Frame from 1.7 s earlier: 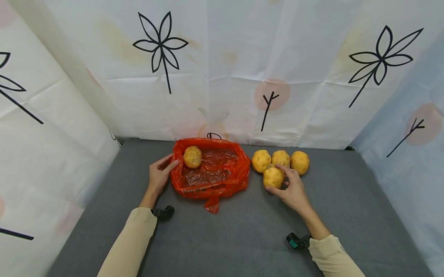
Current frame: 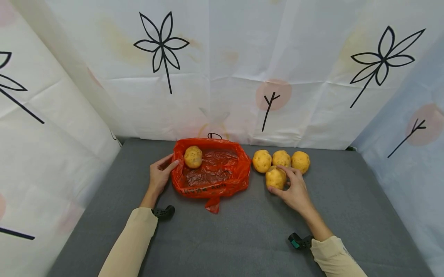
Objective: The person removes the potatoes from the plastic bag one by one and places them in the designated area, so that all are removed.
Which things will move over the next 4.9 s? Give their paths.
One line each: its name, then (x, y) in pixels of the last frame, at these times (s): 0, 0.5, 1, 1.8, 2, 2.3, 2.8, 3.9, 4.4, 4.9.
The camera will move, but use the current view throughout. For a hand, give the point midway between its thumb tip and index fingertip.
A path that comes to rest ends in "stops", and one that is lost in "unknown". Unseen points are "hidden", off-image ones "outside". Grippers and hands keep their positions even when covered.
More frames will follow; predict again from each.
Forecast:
right hand: (273, 178) (272, 174) (263, 167) (234, 154) (227, 150) (219, 145) (204, 142) (190, 150) (187, 153) (189, 154)

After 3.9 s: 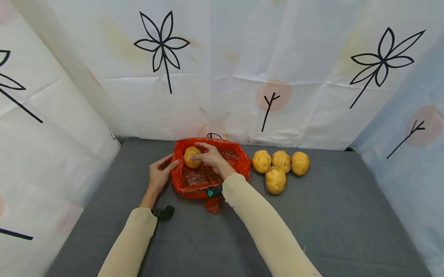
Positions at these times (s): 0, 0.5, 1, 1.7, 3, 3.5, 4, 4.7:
yellow potato: (193, 157) (193, 157) (194, 157) (196, 155) (228, 156) (250, 160) (280, 166) (298, 178)
right hand: (190, 150) (187, 153) (189, 154) (191, 152) (228, 155) (251, 159) (282, 165) (300, 176)

